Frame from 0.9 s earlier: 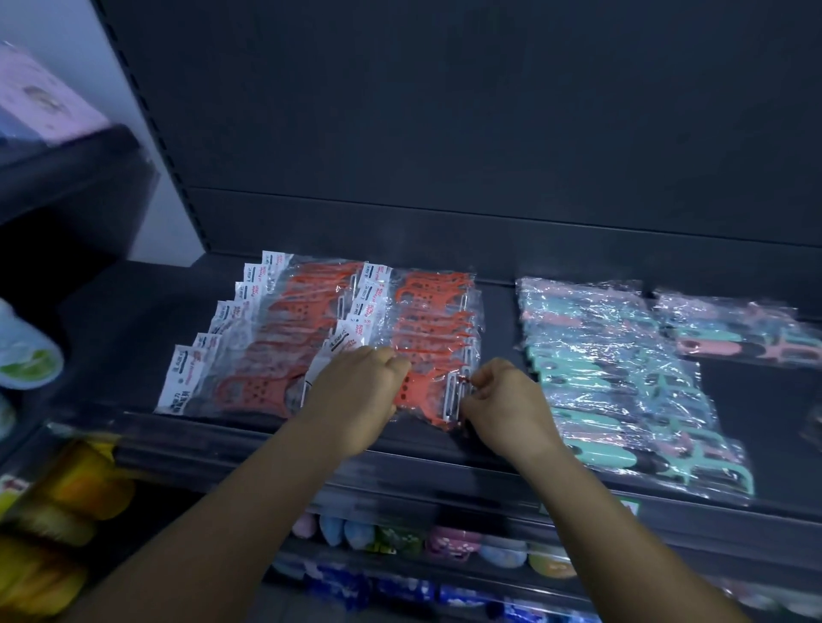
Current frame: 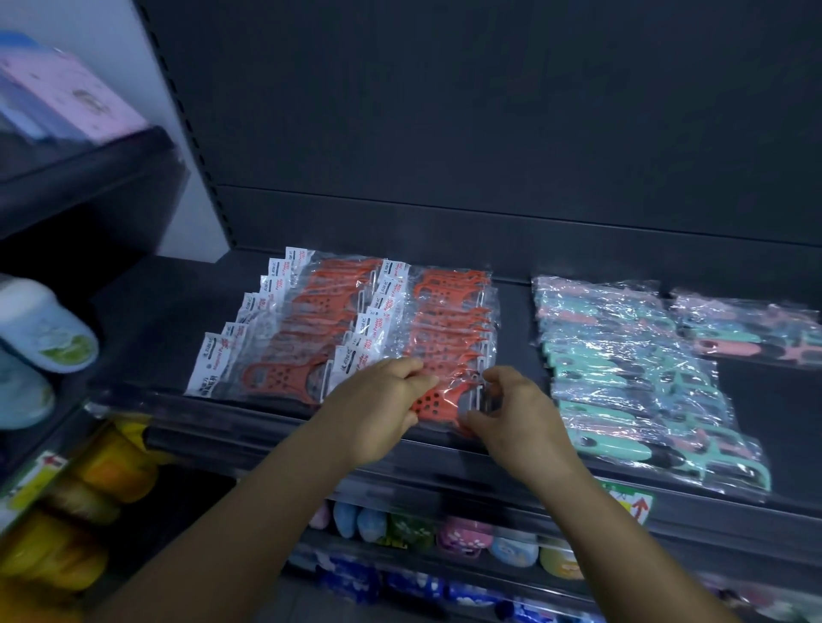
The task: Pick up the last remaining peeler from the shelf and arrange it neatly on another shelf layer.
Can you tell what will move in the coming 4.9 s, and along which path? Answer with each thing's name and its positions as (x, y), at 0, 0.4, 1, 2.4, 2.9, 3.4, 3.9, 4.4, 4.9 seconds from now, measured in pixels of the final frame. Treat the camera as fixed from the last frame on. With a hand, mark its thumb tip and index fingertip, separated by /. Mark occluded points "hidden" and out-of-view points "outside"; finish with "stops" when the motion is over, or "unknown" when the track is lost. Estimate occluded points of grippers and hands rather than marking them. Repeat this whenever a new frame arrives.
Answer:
orange packaged peeler: (414, 392) (425, 400) (469, 399) hidden hidden hidden hidden hidden hidden
pink wrapped peeler: hidden outside outside outside outside outside (820, 404) (803, 393) (785, 385)
blue wrapped peeler: hidden hidden outside outside outside outside outside (816, 362) (816, 365)
left hand: (417, 407)/(442, 357) (450, 404)/(464, 340) (754, 424)/(754, 363) outside outside outside outside (796, 390)/(811, 378) (812, 375)/(802, 356)
right hand: (462, 408)/(477, 373) (484, 404)/(490, 362) (755, 428)/(749, 383) outside outside outside outside outside outside

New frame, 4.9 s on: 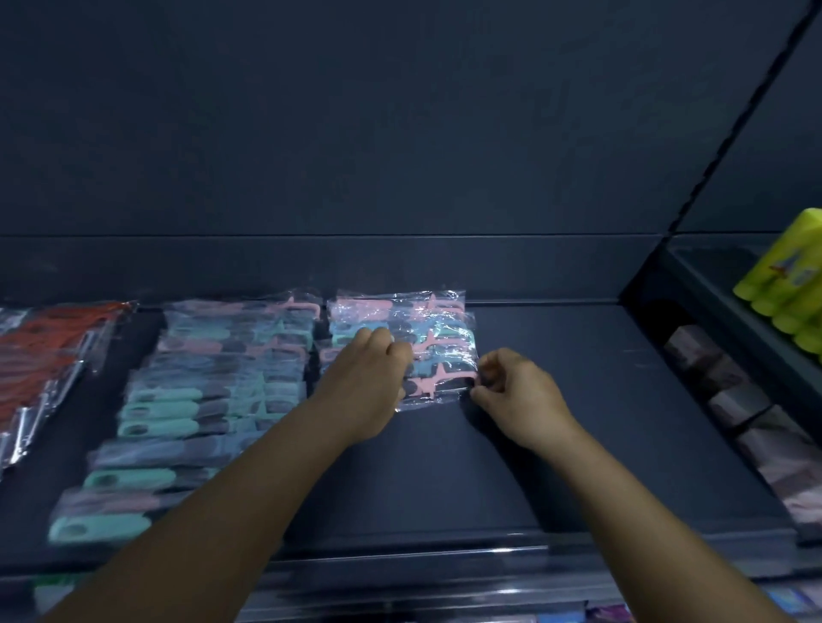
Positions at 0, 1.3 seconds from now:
left hand: (405, 378)/(406, 357) (384, 388)/(389, 342)
right hand: (475, 385)/(477, 368) (451, 377)/(467, 332)

